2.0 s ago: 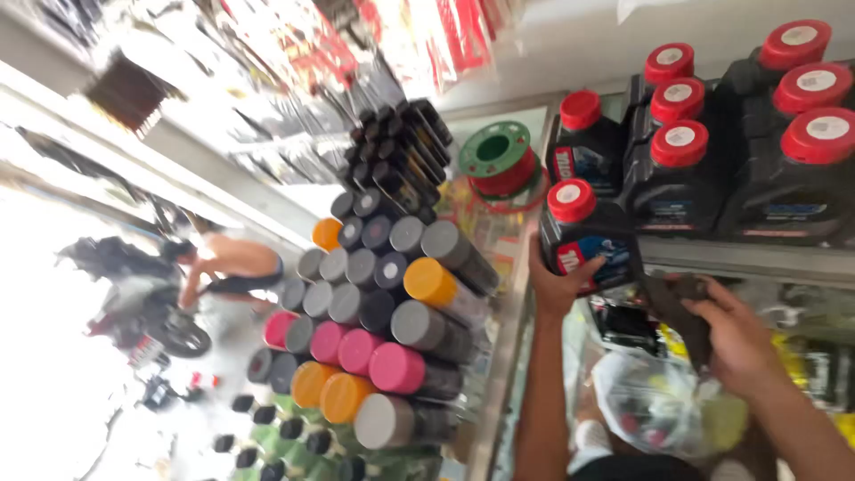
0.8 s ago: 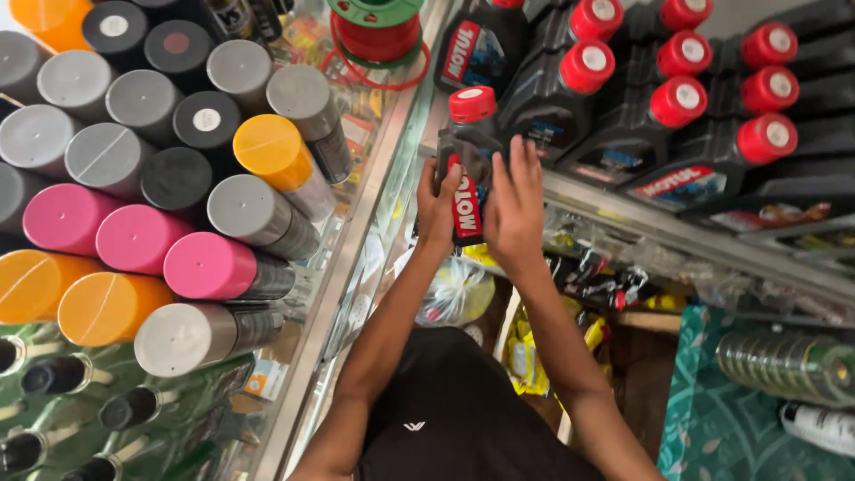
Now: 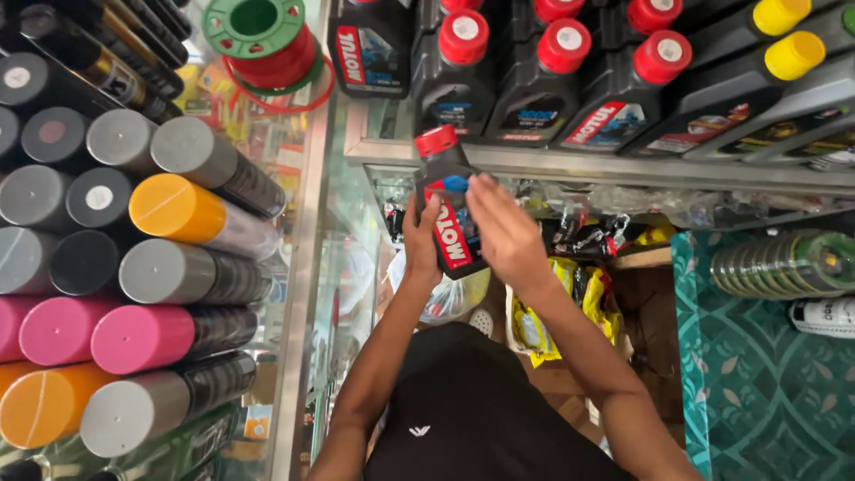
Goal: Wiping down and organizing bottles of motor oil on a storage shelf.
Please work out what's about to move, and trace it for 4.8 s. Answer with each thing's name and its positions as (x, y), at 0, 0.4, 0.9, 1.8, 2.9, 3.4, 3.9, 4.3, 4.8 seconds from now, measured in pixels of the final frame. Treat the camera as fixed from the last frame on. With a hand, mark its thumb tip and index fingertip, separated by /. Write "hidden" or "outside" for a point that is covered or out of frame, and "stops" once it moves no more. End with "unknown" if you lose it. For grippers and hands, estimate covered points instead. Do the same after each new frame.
black Motul oil bottle with red cap: (450, 207) (466, 211) (465, 218) (433, 220) (436, 229) (441, 227) (464, 235) (469, 229) (458, 216)
dark grey wiping cloth: (478, 194) (488, 186) (525, 198) (456, 232) (467, 208) (467, 226) (499, 230) (507, 227) (493, 249)
left hand: (438, 196)/(437, 197) (449, 200)/(443, 193) (438, 202)/(434, 198) (424, 219)/(418, 212) (442, 223)/(408, 208) (440, 229)/(417, 206) (468, 244)/(430, 215) (482, 237)/(434, 212) (442, 215)/(425, 200)
right hand: (476, 212)/(461, 190) (505, 205)/(492, 194) (523, 177)/(533, 166) (458, 253)/(452, 224) (442, 257)/(477, 186) (443, 257)/(469, 183) (471, 262)/(500, 181) (483, 267)/(505, 193) (473, 302)/(480, 231)

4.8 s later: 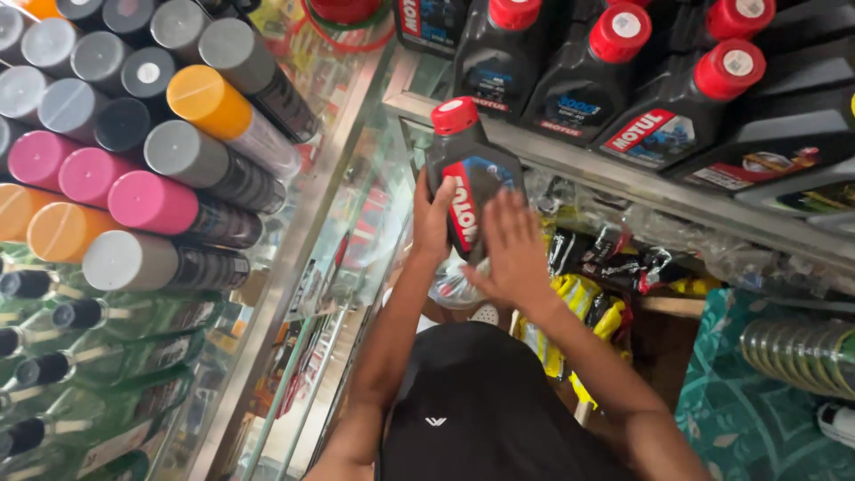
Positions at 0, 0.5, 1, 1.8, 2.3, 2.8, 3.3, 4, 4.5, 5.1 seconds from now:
black Motul oil bottle with red cap: (470, 184) (435, 177) (431, 170) (430, 183) (435, 178) (427, 181) (448, 190) (453, 160) (464, 161) (469, 167)
dark grey wiping cloth: (492, 224) (465, 155) (462, 183) (415, 168) (422, 163) (464, 145) (462, 191) (449, 186) (475, 193) (508, 179)
left hand: (454, 177)/(446, 162) (433, 176)/(418, 146) (416, 165)/(413, 149) (435, 202)/(423, 168) (422, 193)/(416, 173) (428, 181)/(418, 167) (445, 192)/(424, 151) (440, 166)/(415, 131) (451, 151)/(434, 125) (464, 156)/(451, 126)
right hand: (458, 267)/(485, 203) (422, 220)/(466, 156) (418, 250)/(451, 195) (413, 216)/(400, 146) (392, 243)/(414, 166) (421, 226)/(460, 162) (419, 204)/(472, 135) (415, 236)/(447, 182) (429, 238)/(457, 193) (441, 224)/(487, 187)

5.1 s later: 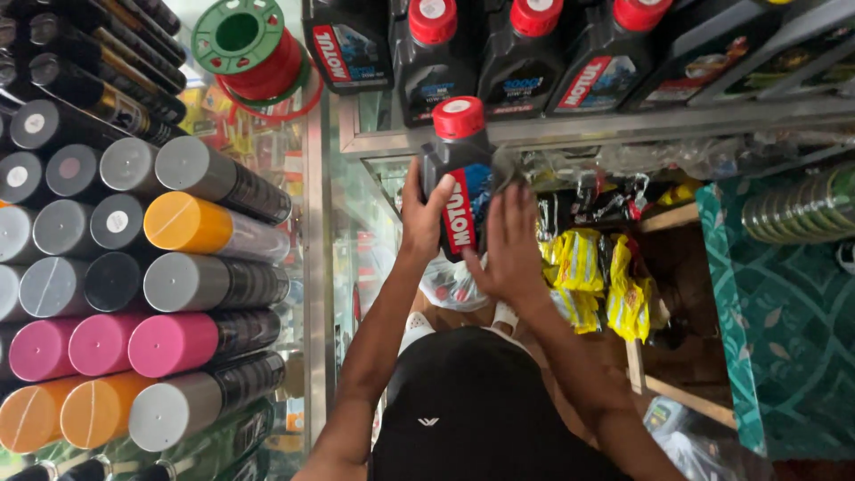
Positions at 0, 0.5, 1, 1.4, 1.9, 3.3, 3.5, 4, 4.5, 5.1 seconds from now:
black Motul oil bottle with red cap: (462, 184) (475, 187) (537, 200) (517, 175) (488, 164) (494, 187) (504, 196) (501, 188) (526, 223) (517, 176)
dark grey wiping cloth: (506, 180) (500, 200) (598, 184) (533, 182) (490, 190) hidden hidden (534, 214) (516, 165) (556, 178)
left hand: (457, 177)/(426, 153) (465, 180)/(437, 156) (536, 198)/(496, 163) (508, 171)/(467, 145) (475, 159)/(447, 137) (488, 179)/(466, 151) (489, 187)/(474, 159) (493, 178)/(466, 148) (506, 202)/(499, 183) (502, 156)/(501, 157)
right hand: (460, 249)/(491, 197) (468, 260)/(485, 212) (560, 201)/(582, 137) (492, 245)/(508, 194) (436, 239)/(457, 191) (482, 207)/(539, 114) (492, 198)/(541, 102) (468, 260)/(513, 205) (566, 223)/(562, 92) (488, 238)/(522, 195)

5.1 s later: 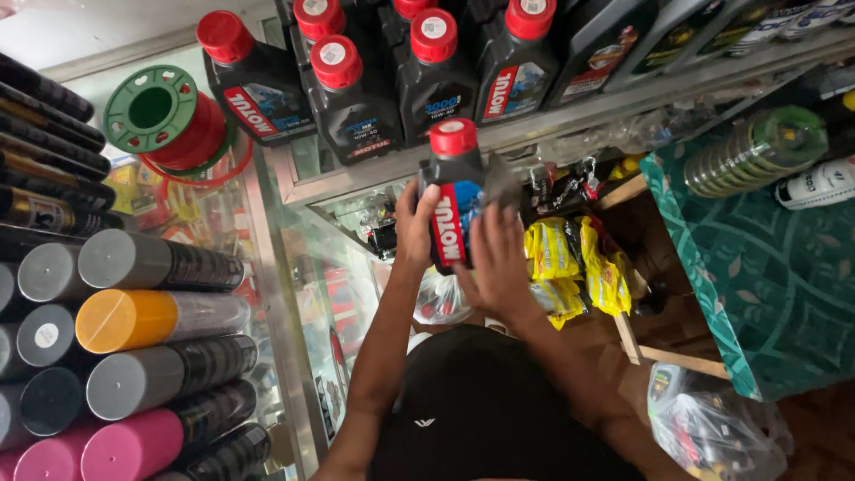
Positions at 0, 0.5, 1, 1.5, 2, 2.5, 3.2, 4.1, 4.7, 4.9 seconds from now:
black Motul oil bottle with red cap: (461, 200) (454, 196) (476, 220) (457, 200) (462, 206) (463, 215) (480, 245) (456, 224) (500, 271) (497, 274)
dark grey wiping cloth: (498, 194) (480, 170) (492, 195) (503, 218) (518, 212) (486, 206) (440, 197) (475, 196) (491, 238) (493, 239)
left hand: (441, 186)/(442, 185) (439, 190)/(436, 176) (460, 212)/(444, 178) (422, 196)/(431, 176) (423, 203)/(434, 164) (462, 214)/(430, 179) (448, 224)/(461, 209) (449, 219)/(433, 201) (474, 249)/(482, 231) (466, 248)/(483, 236)
right hand: (449, 264)/(471, 217) (436, 262)/(450, 204) (470, 245)/(510, 151) (442, 282)/(481, 236) (472, 284)/(529, 214) (445, 257)/(495, 176) (484, 233)/(485, 149) (464, 272)/(469, 214) (541, 262)/(477, 154) (531, 260)/(476, 154)

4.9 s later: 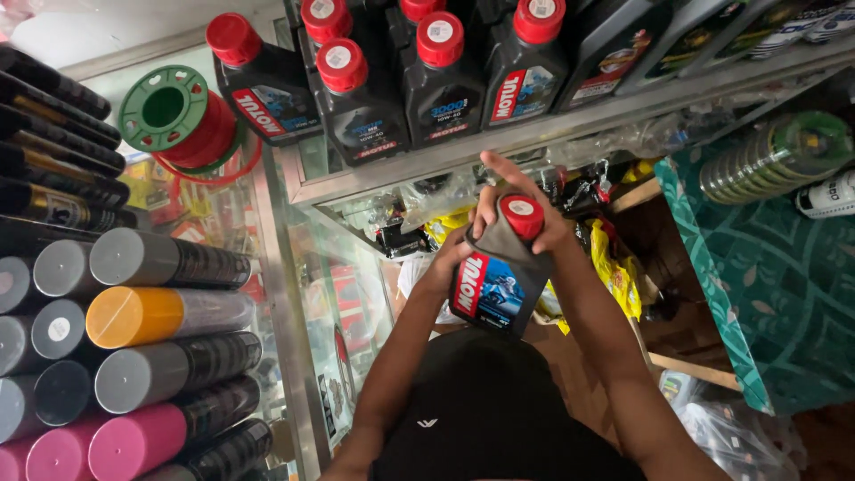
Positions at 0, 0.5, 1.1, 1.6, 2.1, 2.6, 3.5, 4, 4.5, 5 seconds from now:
black Motul oil bottle with red cap: (501, 274) (492, 248) (477, 222) (415, 220) (387, 219) (397, 240) (386, 230) (416, 196) (391, 204) (387, 205)
dark grey wiping cloth: (497, 238) (542, 198) (467, 189) (442, 196) (430, 236) (425, 223) (415, 196) (475, 229) (454, 231) (388, 179)
left hand: (470, 247)/(488, 235) (466, 222)/(466, 213) (479, 224)/(460, 212) (400, 217)/(395, 210) (356, 220)/(361, 218) (382, 237)/(373, 230) (339, 233)/(356, 223) (384, 186)/(361, 158) (443, 224)/(331, 172) (438, 232)/(344, 188)
right hand: (535, 260)/(481, 152) (517, 221)/(534, 146) (442, 246)/(442, 195) (429, 275)/(429, 221) (424, 294)/(411, 251) (395, 246)/(400, 167) (418, 286)/(415, 227) (436, 262)/(469, 195) (438, 281)/(443, 200) (428, 272)/(388, 220)

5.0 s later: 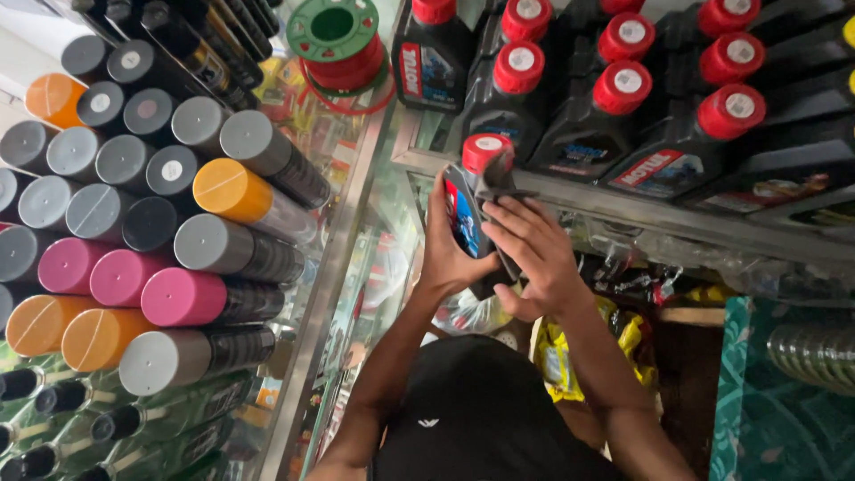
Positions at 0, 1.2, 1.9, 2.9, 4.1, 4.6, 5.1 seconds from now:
black Motul oil bottle with red cap: (478, 207) (486, 233) (455, 229) (480, 220) (444, 240) (429, 242) (425, 235)
dark grey wiping cloth: (501, 187) (497, 152) (482, 159) (528, 253) (472, 246) (485, 255) (482, 253)
left hand: (510, 256)/(449, 171) (493, 269)/(449, 184) (465, 245)/(453, 195) (494, 263)/(448, 182) (456, 275)/(423, 233) (443, 258)/(395, 201) (421, 257)/(384, 201)
right hand: (490, 288)/(479, 222) (491, 283)/(511, 184) (478, 272)/(484, 181) (459, 302)/(501, 243) (442, 284)/(466, 206) (457, 328)/(477, 252) (462, 300)/(486, 237)

